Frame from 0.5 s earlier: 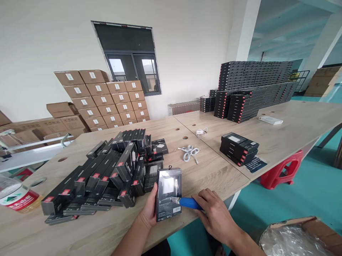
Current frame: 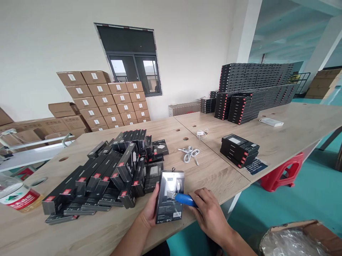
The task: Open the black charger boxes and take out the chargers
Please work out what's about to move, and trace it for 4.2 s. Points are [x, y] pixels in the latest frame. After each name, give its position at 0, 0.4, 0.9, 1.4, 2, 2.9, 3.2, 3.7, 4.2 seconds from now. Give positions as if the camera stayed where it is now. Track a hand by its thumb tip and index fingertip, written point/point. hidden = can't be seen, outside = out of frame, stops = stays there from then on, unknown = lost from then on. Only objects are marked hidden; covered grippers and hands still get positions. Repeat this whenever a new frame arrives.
black charger box: [170, 196] [165, 191] [160, 184] [161, 187] [159, 188] [169, 189] [177, 184] [179, 199] [175, 211]
blue utility knife: [184, 199] [165, 196] [188, 204] [181, 199] [176, 207] [211, 173] [222, 172] stops
right hand: [192, 204]/[187, 195] [172, 200]/[169, 190] [189, 212]/[186, 202] [178, 207]/[178, 203] [174, 212]/[174, 211] [211, 176]/[213, 177] [191, 183]/[198, 188] [196, 193]/[195, 200] [201, 179]/[201, 187]

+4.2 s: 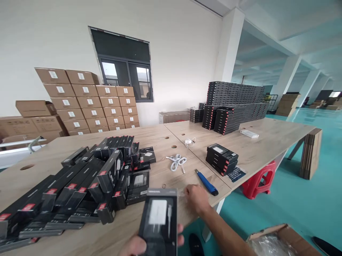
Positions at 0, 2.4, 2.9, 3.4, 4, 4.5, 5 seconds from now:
black charger box: [159, 222] [179, 196] [193, 207] [161, 224] [156, 215] [158, 213] [123, 232]
left hand: [143, 231]/[162, 217] [182, 182]/[178, 179] [192, 221]/[193, 191] [166, 233]/[176, 205] [159, 225]/[161, 197] [159, 216]/[162, 194] [139, 244]/[143, 205]
right hand: [188, 188]/[188, 196] [278, 247]/[278, 253] [201, 211]/[192, 198] [172, 227]/[169, 213] [173, 207]/[163, 205] [168, 211]/[161, 206] [178, 201]/[181, 209]

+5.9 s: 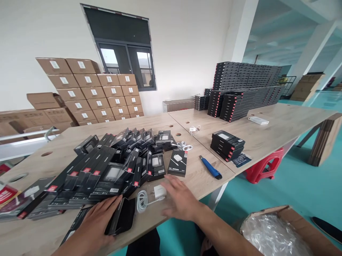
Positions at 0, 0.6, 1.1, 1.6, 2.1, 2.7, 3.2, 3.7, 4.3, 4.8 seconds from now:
black charger box: [104, 222] [75, 236] [75, 236] [75, 236] [75, 236] [75, 236] [75, 236] [75, 236] [86, 227] [143, 198]
clear plastic tray with white charger: [154, 196] [173, 203] [174, 183] [173, 184] [168, 187] [164, 187] [167, 187] [177, 201] [175, 198] [172, 186]
coiled white cable: [142, 201] [167, 210] [175, 196] [180, 193] [183, 186] [185, 187] [199, 157] [182, 149] stops
left hand: [106, 234]/[121, 196] [156, 181]/[171, 192] [171, 183]/[176, 178] [171, 189]/[174, 178] [171, 189]/[172, 181] [164, 191]/[167, 179] [166, 192]/[168, 178] unknown
right hand: [164, 214]/[160, 184] [183, 213]/[170, 183] [176, 203]/[175, 203] [178, 194]/[175, 187] [179, 188]/[175, 181] [171, 185]/[165, 175] [182, 151]/[179, 151] [180, 180]/[177, 178] [190, 189]/[186, 181] [187, 188]/[190, 174]

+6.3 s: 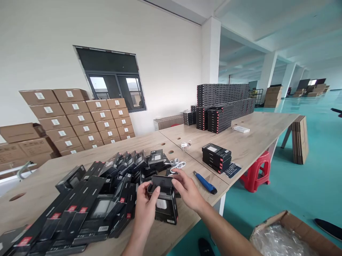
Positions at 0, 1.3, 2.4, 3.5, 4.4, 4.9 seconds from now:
black charger box: [164, 201] [163, 203] [210, 148] [218, 146] stops
blue utility knife: [205, 183] [205, 183] [205, 183] [199, 177] [182, 210] [181, 201]
black charger box: [174, 173] [174, 173] [172, 184] [159, 189] [168, 198] [172, 208]
left hand: [159, 185]/[151, 182] [152, 193]/[157, 192] [172, 211]/[178, 195] [147, 190]/[163, 182] [160, 194]/[168, 195] [164, 191]/[175, 199]
right hand: [172, 182]/[170, 173] [168, 193]/[165, 188] [216, 152]/[215, 142] [198, 181]/[196, 174] [189, 218]/[182, 206] [187, 205]/[181, 194]

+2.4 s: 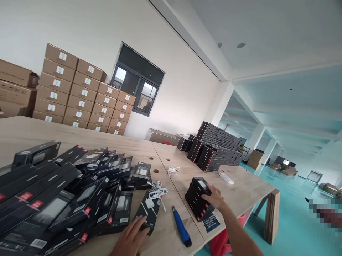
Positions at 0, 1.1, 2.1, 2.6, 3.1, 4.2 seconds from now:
black charger box: [202, 187] [212, 188] stops
blue utility knife: [182, 228] [182, 217] outside [157, 241] [157, 242] [149, 248]
black charger box: [148, 211] [147, 214] [150, 227] [148, 243] [153, 246] [159, 217]
left hand: [134, 251]/[151, 231] [126, 208]/[145, 206] [135, 220]/[143, 226] [140, 218]/[148, 234] [144, 221]/[150, 238] [148, 234]/[148, 210]
right hand: [207, 194]/[208, 183] [180, 222]/[179, 211] outside/[154, 250] [162, 251]/[161, 231] [164, 254]/[161, 234] outside/[149, 243]

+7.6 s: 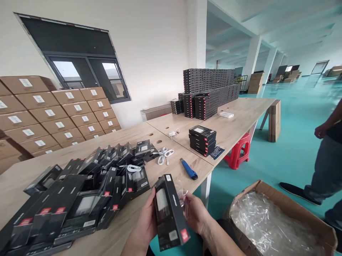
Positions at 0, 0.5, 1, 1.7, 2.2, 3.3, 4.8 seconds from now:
black charger box: [169, 212] [171, 216] [156, 205] [164, 209] [159, 216] [146, 213] hidden
clear plastic tray with white charger and cable: hidden hidden hidden hidden hidden [163, 194] [168, 185]
clear plastic wrap: [183, 197] [224, 177] hidden hidden hidden hidden hidden
left hand: [160, 187]/[169, 190] [170, 197]/[169, 192] [175, 193]/[162, 180] [177, 218]/[176, 189] [163, 225]/[172, 194] [149, 219]/[148, 190] unknown
right hand: [181, 189]/[183, 199] [231, 170]/[230, 177] [266, 207]/[265, 210] [177, 210]/[169, 201] [171, 212]/[166, 203] [174, 181]/[175, 184] [149, 207]/[151, 192]

